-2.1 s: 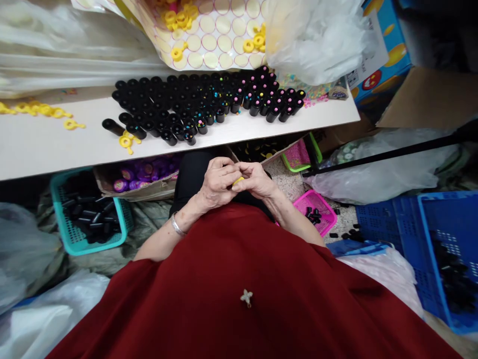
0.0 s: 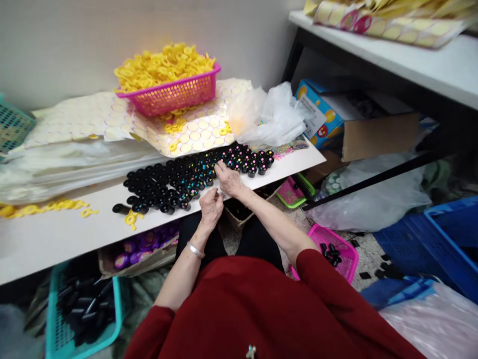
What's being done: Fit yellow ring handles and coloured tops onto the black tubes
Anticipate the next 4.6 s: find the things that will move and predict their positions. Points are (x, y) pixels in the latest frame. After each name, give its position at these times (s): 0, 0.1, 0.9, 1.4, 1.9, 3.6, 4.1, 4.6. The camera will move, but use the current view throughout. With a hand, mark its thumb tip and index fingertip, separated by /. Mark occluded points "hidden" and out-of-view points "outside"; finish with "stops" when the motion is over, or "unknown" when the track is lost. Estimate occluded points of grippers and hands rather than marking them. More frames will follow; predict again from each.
black tube: (217, 193) (216, 193) (220, 173) (222, 174) (231, 182) (231, 185) stops
yellow ring handle: hidden hidden hidden (218, 125) (236, 181) (232, 182) stops
left hand: (220, 193)/(220, 195) (220, 193)/(220, 194) (223, 175)/(216, 167) (224, 175)/(221, 172) (234, 186)/(231, 183) (230, 176)/(232, 178) (231, 175)/(232, 179) unknown
right hand: (220, 177)/(214, 169) (220, 176)/(214, 170) (222, 135)/(217, 134) (212, 125)/(212, 125) (236, 183)/(233, 180) (232, 173)/(234, 182) stops

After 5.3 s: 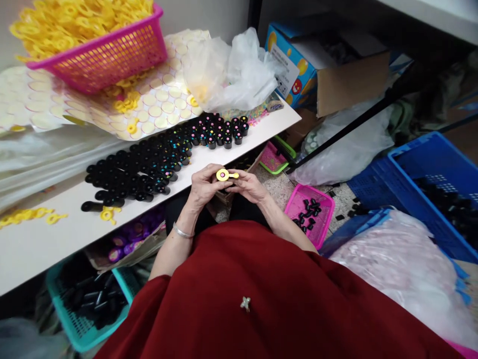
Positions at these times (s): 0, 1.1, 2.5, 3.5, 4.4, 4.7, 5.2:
black tube: (220, 178) (231, 197) hidden hidden hidden hidden hidden
yellow ring handle: (223, 175) (236, 194) hidden hidden hidden hidden hidden
yellow ring handle: hidden hidden hidden (186, 91) (207, 161) (205, 147) (206, 146)
left hand: (231, 183)/(226, 171) (240, 199)/(241, 197) (210, 152)/(209, 150) (209, 156)/(208, 158) (203, 153)/(199, 157) (202, 141)/(198, 142) (204, 141)/(201, 143)
right hand: (236, 181)/(228, 170) (233, 201)/(226, 188) (289, 135)/(286, 138) (181, 105)/(176, 105) (205, 165)/(204, 161) (204, 150)/(203, 149) (205, 148)/(204, 150)

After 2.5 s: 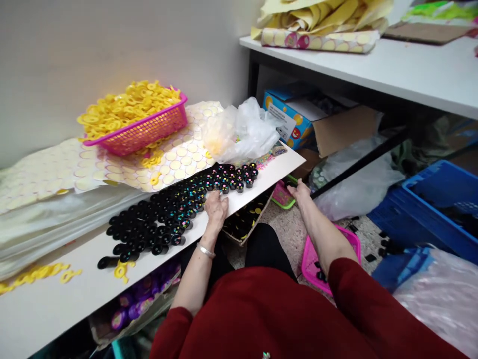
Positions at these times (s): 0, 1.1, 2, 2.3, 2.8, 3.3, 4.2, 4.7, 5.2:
black tube: hidden (225, 200) (221, 200) (220, 200) (222, 198) (226, 201) (227, 203) (230, 212) (242, 241)
yellow ring handle: hidden (206, 150) (225, 212) (222, 198) (223, 195) (226, 200) (227, 201) (233, 210) (250, 240)
left hand: (226, 199)/(225, 197) (225, 203)/(223, 205) (222, 206)/(217, 208) (219, 193)/(215, 193) (220, 191)/(217, 192) (224, 194)/(221, 194) unknown
right hand: (299, 177)/(296, 180) (200, 161)/(196, 160) (223, 218)/(222, 212) (221, 201)/(221, 200) (221, 198)/(221, 199) (224, 203)/(224, 198) (226, 193)/(227, 199) (234, 205)/(237, 205) (249, 218)/(246, 228)

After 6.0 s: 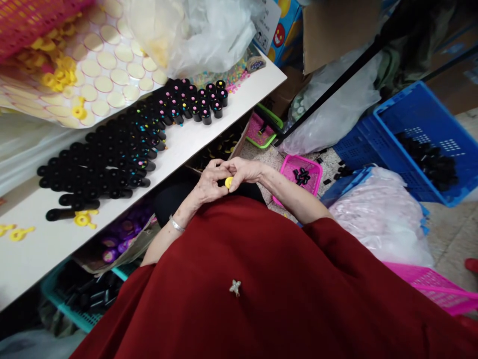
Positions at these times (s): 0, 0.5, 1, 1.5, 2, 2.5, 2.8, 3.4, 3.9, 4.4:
black tube: (222, 182) (223, 179) (224, 181) (223, 173) (251, 143) hidden hidden hidden hidden hidden
black tube: hidden hidden hidden hidden hidden (203, 117) (191, 130) (190, 128) (183, 129) (179, 128)
yellow ring handle: hidden hidden hidden hidden hidden hidden hidden hidden (176, 96) (202, 123)
pair of yellow ring handles: hidden hidden hidden hidden hidden hidden hidden hidden (177, 99) (194, 125)
left hand: (230, 186)/(234, 183) (233, 185)/(234, 181) (236, 185)/(236, 181) (238, 179)/(234, 172) (211, 131)/(206, 129) (205, 119)/(202, 126) (194, 132)/(192, 135) (194, 131)/(192, 135) (187, 132)/(185, 137) (181, 140)/(178, 135)
right hand: (230, 190)/(224, 178) (230, 187)/(218, 174) (229, 188)/(225, 175) (226, 169)/(222, 166) (246, 133)/(251, 137) (259, 100)/(260, 105) (167, 85)/(165, 91) (151, 59)/(148, 60) (168, 94)/(169, 95) (204, 124)/(203, 124)

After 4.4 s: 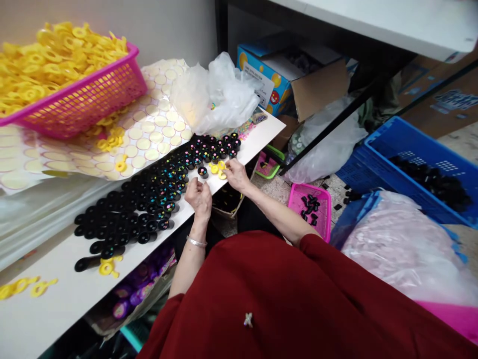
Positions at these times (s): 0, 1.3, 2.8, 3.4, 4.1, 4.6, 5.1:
yellow ring handle: (222, 167) (225, 173) (207, 170) (208, 176) stops
left hand: (204, 182)/(201, 178) (210, 169)/(211, 172) (202, 167)/(204, 167) (204, 167)/(207, 170) stops
right hand: (224, 168)/(222, 167) (226, 179)/(222, 183) (205, 173)/(204, 173) (205, 167)/(204, 172) (204, 167)/(207, 172) (203, 168)/(204, 173) (199, 166)/(203, 171)

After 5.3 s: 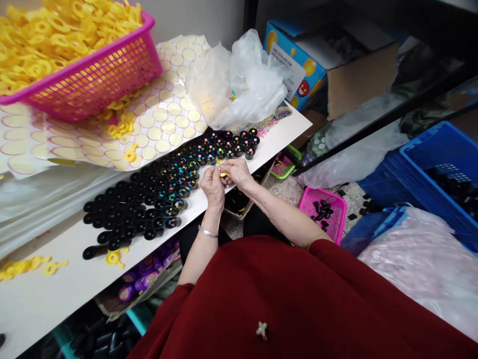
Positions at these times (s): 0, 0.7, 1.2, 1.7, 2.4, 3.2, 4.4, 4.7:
black tube: (223, 178) (219, 174) (235, 198) (264, 221) (275, 233) (282, 236) (292, 211) (293, 209)
yellow ring handle: (223, 175) (221, 171) (244, 193) (274, 219) (284, 231) (291, 237) (299, 210) (299, 206)
left hand: (217, 166)/(220, 169) (227, 175)/(221, 165) (250, 198)/(244, 189) (277, 222)/(273, 213) (293, 247)/(290, 227) (296, 250)/(296, 231) (296, 216)/(307, 208) (298, 209)/(308, 199)
right hand: (216, 163)/(219, 169) (217, 164)/(219, 170) (243, 189)/(238, 185) (273, 222)/(258, 206) (280, 237)/(274, 220) (286, 246)/(282, 222) (291, 217)/(294, 213) (291, 210)/(290, 206)

